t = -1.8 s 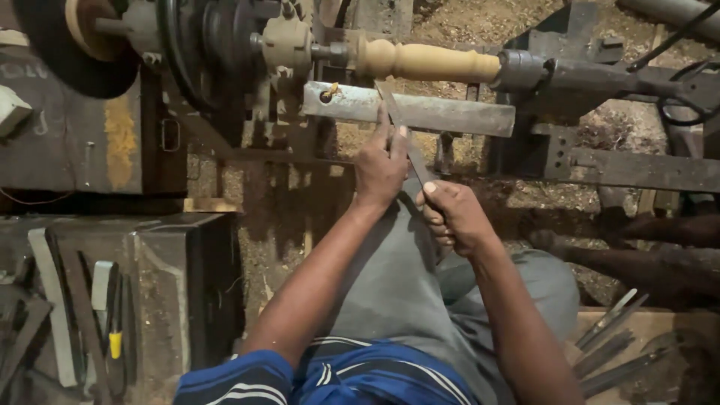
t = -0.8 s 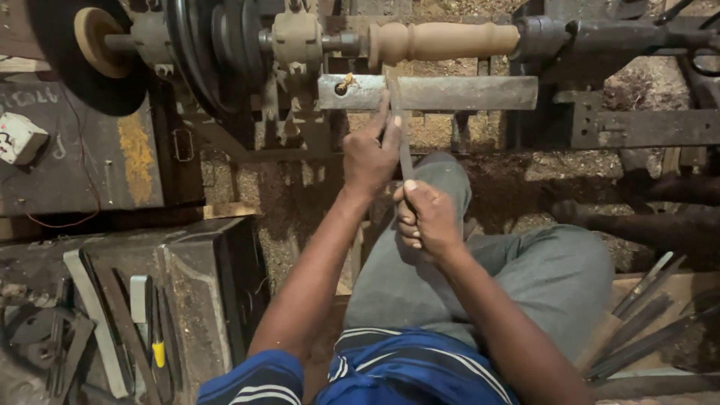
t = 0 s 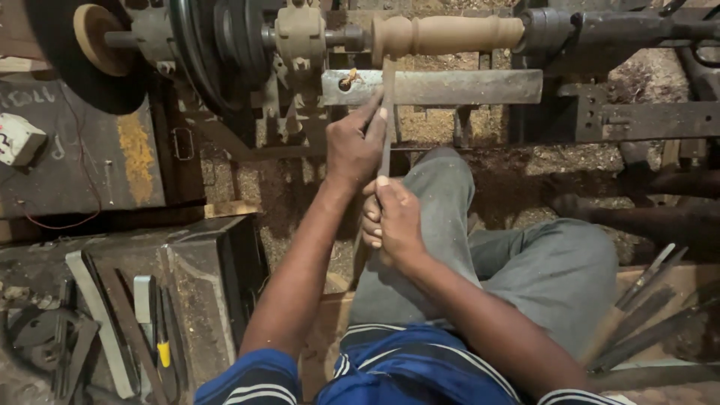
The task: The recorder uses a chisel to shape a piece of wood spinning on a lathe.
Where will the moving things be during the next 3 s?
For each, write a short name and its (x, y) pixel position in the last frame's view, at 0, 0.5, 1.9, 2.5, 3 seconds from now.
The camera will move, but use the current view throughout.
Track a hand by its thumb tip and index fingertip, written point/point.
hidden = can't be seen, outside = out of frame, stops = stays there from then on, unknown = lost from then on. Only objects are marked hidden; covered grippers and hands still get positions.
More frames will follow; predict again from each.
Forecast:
flat steel skew chisel: (386, 158) (377, 162) (515, 170) (528, 291) hidden
left hand: (383, 112)/(379, 86) (376, 115)/(374, 90) (367, 273)/(358, 266) (471, 272)/(462, 228) (449, 260)/(438, 220)
right hand: (381, 181)/(371, 192) (372, 183)/(362, 195) (515, 206)/(517, 189) (521, 301)/(523, 311) (563, 322)/(554, 329)

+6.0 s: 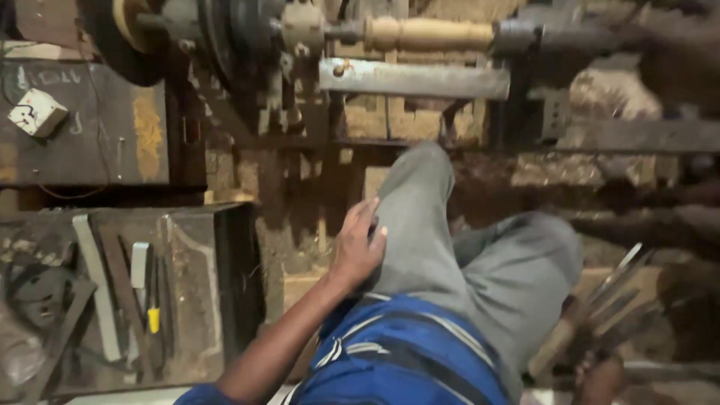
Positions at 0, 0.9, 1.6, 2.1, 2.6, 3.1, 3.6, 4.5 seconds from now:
narrow dark steel chisel: hidden (441, 154) (407, 162) (401, 163) (389, 150) (387, 143) stops
left hand: (383, 231)/(375, 199) (363, 349)/(406, 320) (407, 144)/(423, 119) (412, 145)/(411, 130) (403, 125)/(410, 116) (400, 125)/(395, 118) (396, 127)/(386, 118) (393, 121)/(389, 109)
right hand: (619, 348)/(607, 356) (447, 180)/(450, 179) (413, 180)/(409, 180) (401, 178)/(405, 154) (388, 164)/(391, 139) (388, 156)/(390, 133) stops

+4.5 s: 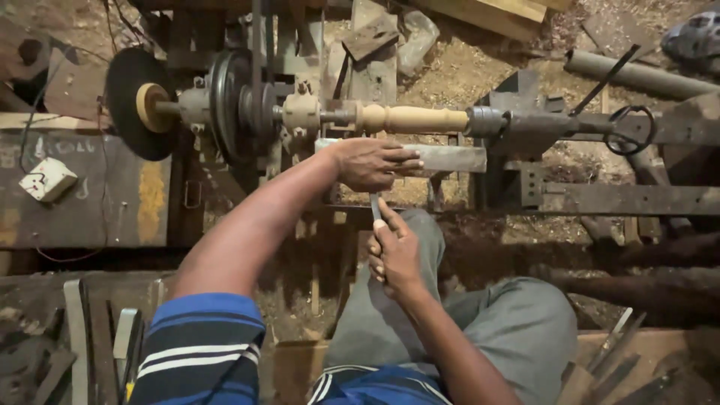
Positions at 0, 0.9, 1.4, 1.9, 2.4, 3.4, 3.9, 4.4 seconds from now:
left hand: (383, 188)/(379, 177) (385, 184)/(393, 174) (384, 186)/(379, 176) (387, 185)/(382, 173) (384, 187)/(391, 173) (388, 185)/(388, 170) stops

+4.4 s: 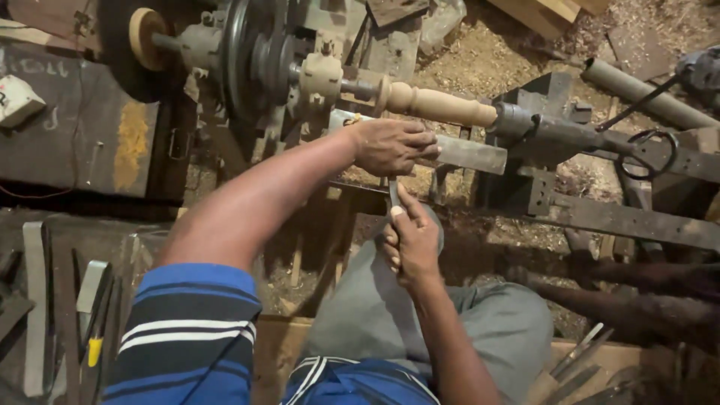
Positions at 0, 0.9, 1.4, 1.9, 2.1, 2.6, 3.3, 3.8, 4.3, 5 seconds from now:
narrow dark steel chisel: (395, 195) (393, 196) (390, 188) (388, 190) (386, 187) (447, 193) (363, 210) (430, 244) (583, 387) (534, 391)
left hand: (406, 174)/(411, 159) (401, 173)/(403, 160) (407, 172)/(416, 156) (408, 173)/(420, 155) (408, 175)/(420, 158) (319, 293)/(309, 272) (366, 279)/(375, 271) (390, 283)/(394, 289) (407, 298)/(400, 257) (404, 311)/(409, 300)
right hand: (395, 211)/(397, 185) (394, 211)/(396, 185) (391, 206)/(394, 181) (387, 208)/(389, 185) (386, 209)/(391, 186) (426, 231)/(443, 199) (383, 259)/(386, 229) (429, 269)/(437, 240) (581, 384)/(589, 390) (516, 366)/(519, 366)

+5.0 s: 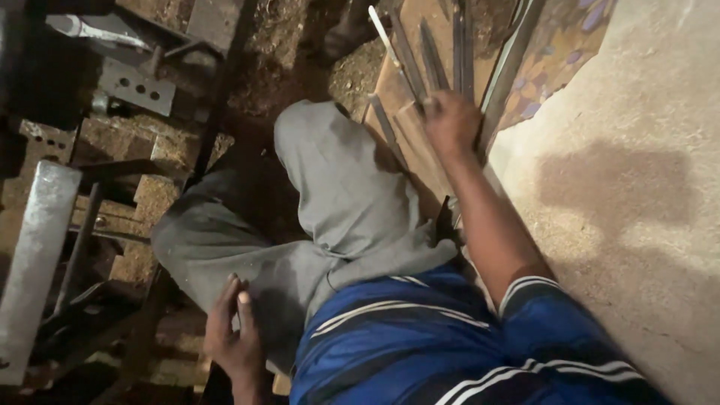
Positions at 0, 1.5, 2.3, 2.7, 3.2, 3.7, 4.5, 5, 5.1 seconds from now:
flat steel skew chisel: (389, 135) (197, 151) (187, 131) (187, 123) (186, 135) (179, 139) stops
left hand: (245, 293)/(238, 280) (92, 199)/(54, 167) (93, 172)/(60, 146) (94, 178)/(71, 154) (88, 184)/(64, 158) (82, 184)/(63, 162) (79, 189)/(60, 163) (86, 190)/(63, 163) (86, 191)/(62, 163)
right hand: (426, 105)/(429, 100) (147, 192)/(125, 166) (142, 169)/(116, 143) (156, 166)/(135, 140) (139, 178)/(116, 152) (128, 184)/(100, 160) (140, 184)/(113, 159) (140, 183)/(111, 159) (135, 186)/(103, 164)

